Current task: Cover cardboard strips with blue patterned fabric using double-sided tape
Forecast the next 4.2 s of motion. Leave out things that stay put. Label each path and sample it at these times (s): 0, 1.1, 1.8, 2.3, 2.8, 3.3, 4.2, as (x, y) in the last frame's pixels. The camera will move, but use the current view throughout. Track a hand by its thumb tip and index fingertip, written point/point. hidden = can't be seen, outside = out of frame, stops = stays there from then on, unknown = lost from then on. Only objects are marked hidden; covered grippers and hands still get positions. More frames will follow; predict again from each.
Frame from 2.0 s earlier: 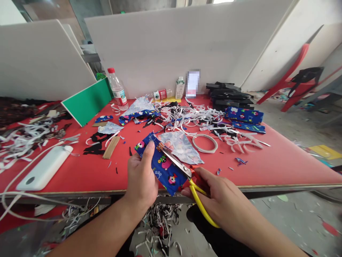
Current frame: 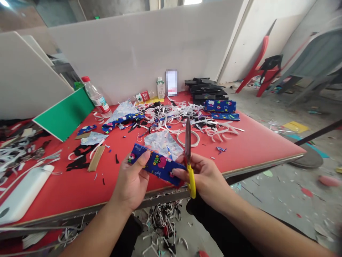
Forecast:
yellow and red handled scissors: (189, 164) (185, 176) (184, 176) (183, 174) (183, 174) (182, 172) (192, 166)
strip covered in blue patterned fabric: (158, 165) (144, 160) (143, 161) (151, 164) (150, 165) (154, 168) (154, 168)
left hand: (153, 152)/(150, 148) (151, 154)/(153, 151) (152, 154)/(153, 149) (160, 158)/(162, 151) (152, 155)/(155, 153) (156, 159)/(160, 166) (152, 168)/(152, 162)
right hand: (169, 171)/(176, 166) (176, 184)/(194, 186) (174, 187)/(191, 185) (180, 181)/(192, 181) (171, 183)/(191, 184) (179, 180)/(189, 177) (181, 173)/(200, 176)

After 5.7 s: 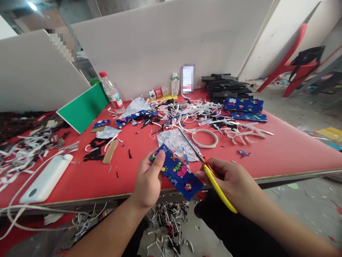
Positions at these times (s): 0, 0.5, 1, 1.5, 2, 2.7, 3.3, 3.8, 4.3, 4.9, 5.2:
yellow and red handled scissors: (205, 164) (207, 163) (222, 149) (219, 150) (195, 171) (196, 169) (199, 173) stops
strip covered in blue patterned fabric: (177, 171) (168, 153) (172, 160) (174, 166) (162, 159) (170, 160) (168, 158) (166, 161) (166, 162) (170, 165) (170, 165)
left hand: (166, 148)/(172, 152) (185, 160)/(183, 158) (185, 166)/(183, 162) (181, 157)/(183, 159) (161, 145)/(161, 150) (172, 152)/(164, 147) (171, 150)/(162, 145) (164, 148)/(161, 145) (162, 147)/(160, 147) (166, 150)/(166, 148) (166, 150)/(166, 149)
right hand: (192, 173)/(206, 180) (191, 177)/(202, 177) (201, 161)/(205, 157) (200, 162)/(214, 164) (191, 186)/(203, 178) (192, 181)/(201, 176) (193, 180)/(213, 185) (191, 186)/(206, 184) (194, 179)/(203, 180) (191, 180)/(200, 176) (195, 180)/(202, 175)

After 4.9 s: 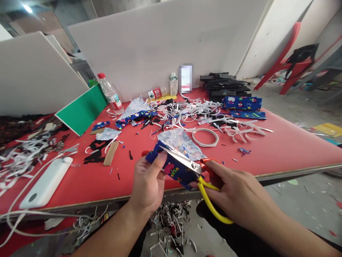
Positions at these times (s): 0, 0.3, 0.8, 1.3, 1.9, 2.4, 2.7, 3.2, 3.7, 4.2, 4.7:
yellow and red handled scissors: (199, 173) (200, 172) (212, 172) (215, 180) (214, 181) (213, 177) (211, 176) (207, 174) (209, 174) (217, 170) (215, 171)
strip covered in blue patterned fabric: (172, 165) (172, 165) (160, 177) (155, 183) (157, 187) (159, 189) (162, 192) (164, 191) (164, 196) (162, 183) (163, 188)
left hand: (168, 150)/(168, 149) (168, 150)/(168, 149) (170, 164)/(171, 162) (171, 172)/(174, 176) (175, 174)/(177, 177) (176, 172)/(177, 172) (179, 172)/(178, 170) (183, 175)/(183, 174) (183, 177)/(189, 181) (179, 167)/(179, 170) (179, 166)/(182, 172)
right hand: (193, 179)/(203, 176) (197, 179)/(204, 174) (208, 184)/(215, 174) (211, 188)/(219, 183) (210, 193)/(218, 183) (218, 180)/(221, 177) (216, 180)/(220, 177) (212, 179)/(217, 176) (215, 176)/(218, 175) (211, 179)/(222, 173) (221, 174)/(224, 173)

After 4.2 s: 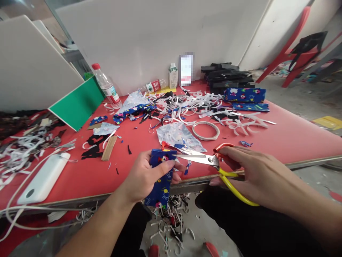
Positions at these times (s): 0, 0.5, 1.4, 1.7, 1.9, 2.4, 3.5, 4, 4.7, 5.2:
yellow and red handled scissors: (217, 163) (215, 164) (219, 154) (205, 163) (202, 165) (202, 165) (238, 140) (211, 161) stops
strip covered in blue patterned fabric: (161, 178) (162, 182) (163, 166) (174, 159) (177, 158) (177, 158) (183, 146) (169, 143) (170, 144) (169, 146)
left hand: (179, 160)/(178, 164) (178, 160)/(182, 166) (165, 141)/(166, 146) (172, 142)/(166, 139) (175, 142)/(167, 135) (176, 142)/(170, 139) (192, 148)/(185, 146) (179, 147)/(172, 144) (181, 147)/(172, 143) (183, 147)/(172, 145)
right hand: (210, 172)/(222, 166) (221, 167)/(224, 166) (214, 161)/(235, 169) (196, 177)/(215, 174) (196, 174)/(211, 172) (196, 171)/(213, 175) (207, 154)/(211, 150) (206, 174)/(214, 166) (214, 169)/(219, 168) (207, 168)/(223, 173)

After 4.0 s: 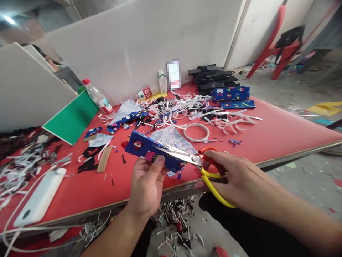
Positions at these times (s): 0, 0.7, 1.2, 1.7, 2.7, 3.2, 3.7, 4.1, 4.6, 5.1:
strip covered in blue patterned fabric: (155, 152) (156, 153) (157, 155) (156, 154) (159, 160) (162, 161) (163, 160) (159, 158) (153, 158) (152, 155)
left hand: (165, 155)/(159, 153) (165, 155)/(158, 152) (168, 155)/(159, 153) (167, 156)/(159, 150) (163, 153)/(160, 148) (166, 156)/(164, 150) (164, 154)/(163, 150) (161, 153)/(159, 150) (152, 150)/(152, 146) (153, 146)/(151, 145)
right hand: (197, 179)/(204, 169) (205, 173)/(209, 171) (198, 172)/(214, 175) (198, 179)/(205, 172) (198, 172)/(211, 176) (196, 175)/(199, 169) (193, 171)/(210, 176) (198, 171)/(208, 167) (202, 175)/(210, 174) (198, 180)/(209, 179)

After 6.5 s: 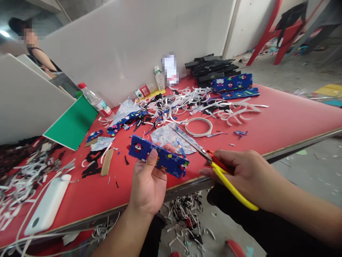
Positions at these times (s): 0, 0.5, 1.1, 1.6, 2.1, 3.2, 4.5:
yellow and red handled scissors: (211, 160) (206, 168) (206, 169) (205, 171) (204, 170) (204, 146) (210, 130)
strip covered in blue patterned fabric: (159, 156) (137, 153) (136, 154) (139, 154) (139, 154) (165, 152) (163, 169)
left hand: (157, 149)/(157, 147) (127, 141)/(139, 142) (126, 142)/(137, 144) (132, 141)/(139, 144) (132, 142)/(141, 145) (168, 146)/(166, 144) (151, 147)/(170, 157)
right hand: (197, 170)/(224, 175) (201, 183)/(212, 171) (199, 180)/(211, 172) (203, 178)/(214, 176) (203, 180)/(216, 179) (184, 164)/(192, 162) (207, 143)/(215, 143)

